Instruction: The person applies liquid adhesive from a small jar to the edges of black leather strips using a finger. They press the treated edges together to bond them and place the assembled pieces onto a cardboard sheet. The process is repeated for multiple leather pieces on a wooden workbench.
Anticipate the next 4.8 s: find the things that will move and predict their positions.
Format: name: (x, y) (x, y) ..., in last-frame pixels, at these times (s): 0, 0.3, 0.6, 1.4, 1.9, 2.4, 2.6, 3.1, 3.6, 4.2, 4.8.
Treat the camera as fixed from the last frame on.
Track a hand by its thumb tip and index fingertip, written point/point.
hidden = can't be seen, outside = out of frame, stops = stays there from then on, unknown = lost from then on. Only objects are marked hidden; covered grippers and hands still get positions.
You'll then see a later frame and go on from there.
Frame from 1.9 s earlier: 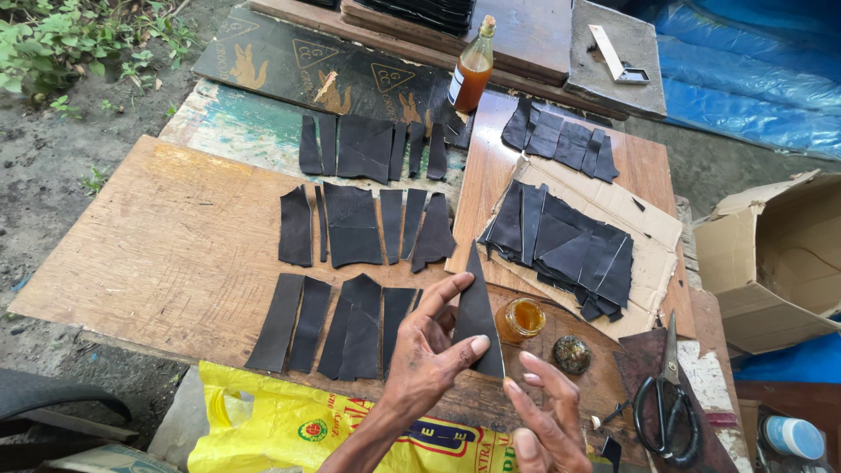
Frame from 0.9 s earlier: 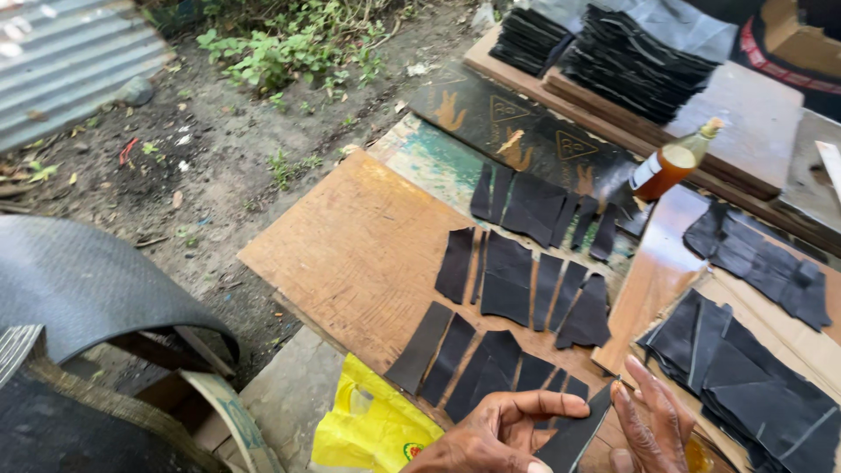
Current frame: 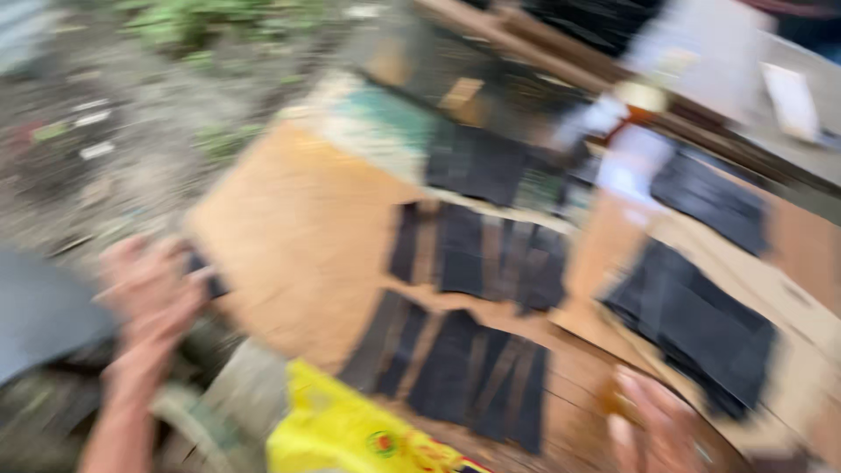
tapered black leather strip: (667, 299) (667, 299) (667, 299) (667, 299) (685, 299) (646, 428) (656, 462) (654, 469) (651, 449) (644, 420) (637, 397)
right hand: (617, 406)/(619, 377) (679, 470)/(657, 434) (665, 470)/(645, 441) (665, 463)/(641, 435) (649, 457)/(639, 430) (659, 449)/(672, 426) (657, 451)/(663, 410) (656, 460)/(650, 421) outside/(651, 433) outside/(645, 455) outside/(645, 462)

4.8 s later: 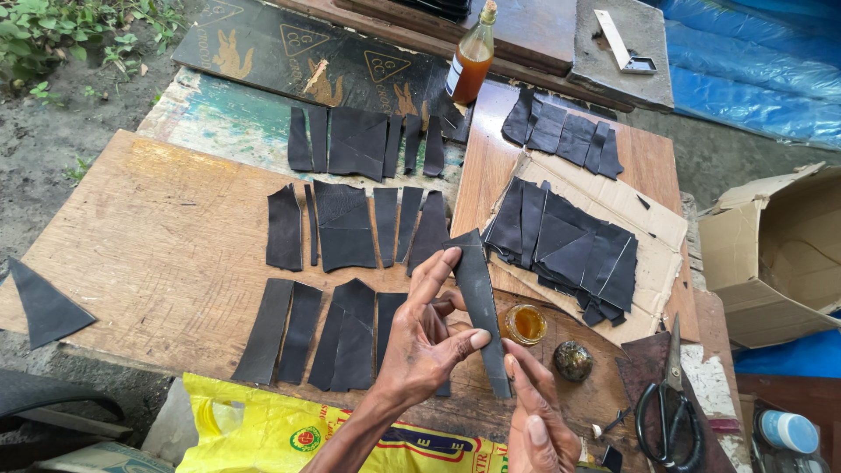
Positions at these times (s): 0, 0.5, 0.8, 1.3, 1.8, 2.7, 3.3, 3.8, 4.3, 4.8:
tapered black leather strip: (481, 307) (486, 317) (507, 354) (513, 368) (512, 358) (475, 351) (441, 417) (463, 367) (495, 395) (494, 388)
left hand: (492, 338)/(457, 250) (495, 346)/(464, 259) (508, 386)/(494, 289) (516, 400)/(507, 301) (514, 389)/(501, 293) (472, 354)/(445, 306) (413, 432)/(419, 399) (458, 400)/(464, 363) (496, 406)/(507, 348) (493, 402)/(504, 339)
right hand: (539, 415)/(517, 367) (542, 413)/(517, 367) (544, 378)/(527, 320) (556, 368)/(538, 318) (555, 373)/(536, 312) (556, 359)/(520, 325) (563, 358)/(527, 337) (562, 347)/(530, 336) (524, 371)/(543, 328) (529, 386)/(526, 341)

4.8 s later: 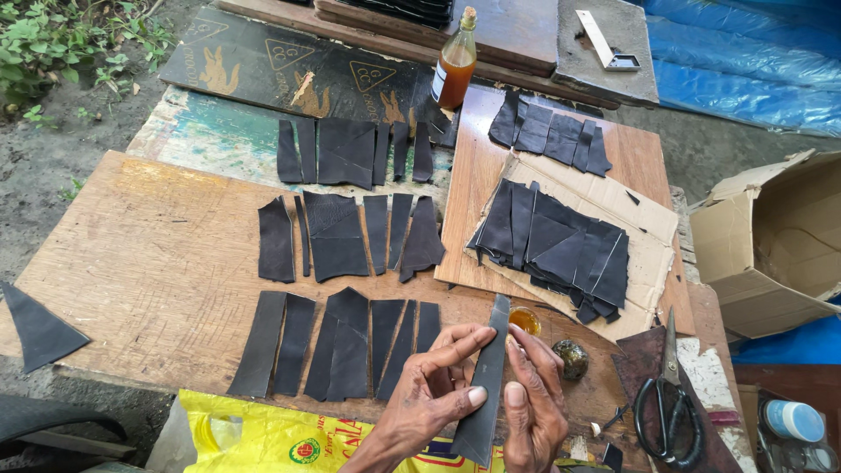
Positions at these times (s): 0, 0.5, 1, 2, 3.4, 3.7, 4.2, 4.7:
tapered black leather strip: (486, 384) (490, 382) (494, 377) (492, 346) (469, 314) (466, 314) stops
left hand: (484, 398)/(494, 335) (488, 395)/(497, 333) (493, 392)/(499, 326) (492, 377)/(484, 297) (477, 341)/(453, 261) (476, 337)/(447, 260) stops
right hand: (520, 380)/(516, 336) (519, 376)/(519, 330) (525, 376)/(521, 335) (539, 403)/(538, 351) (493, 404)/(497, 358) (489, 401)/(497, 363) (492, 396)/(495, 367) (539, 407)/(516, 366)

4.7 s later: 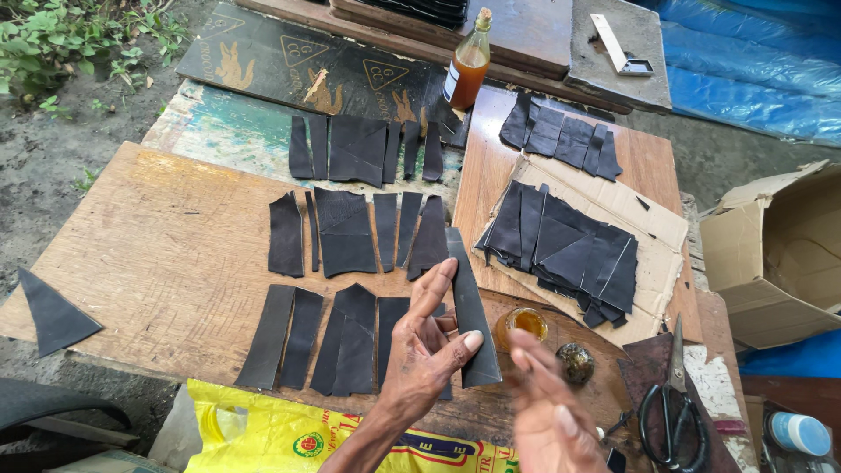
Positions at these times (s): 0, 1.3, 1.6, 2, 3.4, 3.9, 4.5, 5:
tapered black leather strip: (470, 311) (487, 333) (488, 338) (493, 390) (57, 278) (65, 283) (86, 302) (86, 302)
left hand: (480, 335)/(451, 262) (494, 361)/(476, 279) (492, 368)/(480, 286) (480, 429)/(507, 338) (50, 246)/(79, 183) (71, 237)/(98, 181) (93, 236)/(70, 182) (450, 236)/(455, 223)
right hand: (547, 412)/(524, 370) (546, 395)/(514, 344) (537, 399)/(508, 356) (556, 319)/(560, 263) unknown

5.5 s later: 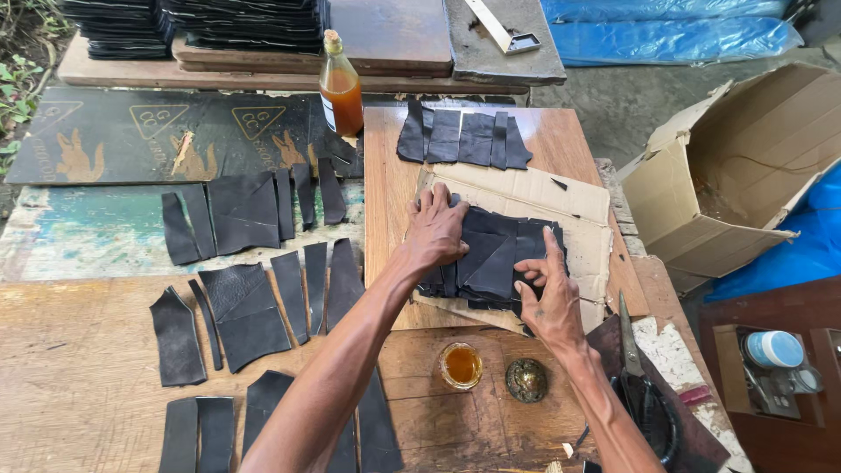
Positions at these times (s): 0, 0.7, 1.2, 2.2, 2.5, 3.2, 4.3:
wide black leather patchwork panel: (489, 252) (489, 252) (492, 254) (475, 240) (380, 313) (389, 429) (408, 443)
left hand: (462, 250)/(461, 207) (460, 220)/(472, 199) (470, 237)/(476, 199) (476, 225)/(425, 160) (387, 310)/(383, 276) (411, 447)/(402, 390) outside/(425, 389)
right hand: (523, 287)/(549, 228) (524, 285)/(555, 227) (523, 285)/(555, 227) (539, 280)/(564, 225) (545, 297)/(544, 260) (506, 393)/(472, 384) (480, 400)/(468, 347)

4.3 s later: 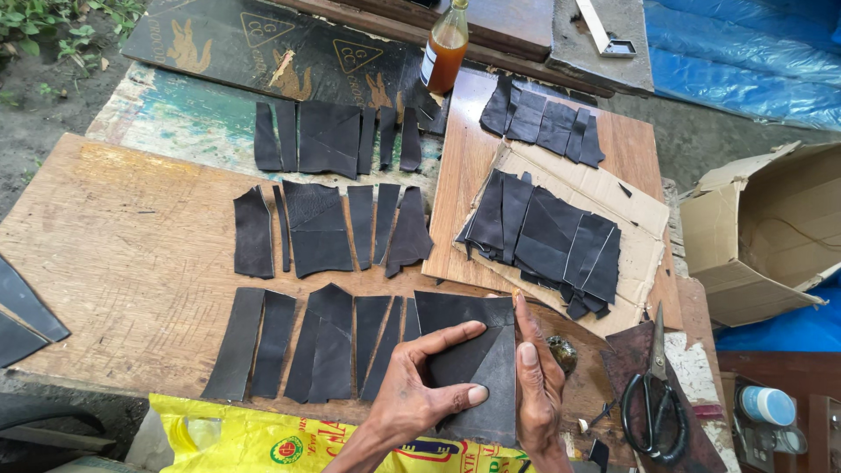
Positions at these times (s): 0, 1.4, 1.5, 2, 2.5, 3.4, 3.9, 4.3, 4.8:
wide black leather patchwork panel: (468, 365) (442, 326) (441, 327) (476, 375) (451, 259) (453, 290) (466, 320) (466, 321) (450, 296)
left hand: (485, 396)/(482, 329) (468, 352)/(450, 290) (466, 351)/(449, 289) (479, 404)/(484, 337) (443, 246)/(413, 187) (437, 323)/(430, 302) (465, 352)/(449, 361) (467, 355)/(467, 336) (458, 337)/(457, 320)
right hand: (532, 349)/(525, 305) (514, 404)/(510, 379) (522, 412)/(513, 382) (540, 341)/(516, 300) (541, 363)/(515, 342) (527, 336)/(561, 293) (522, 321)/(533, 284) (522, 322)/(533, 284) (499, 358)/(501, 315)

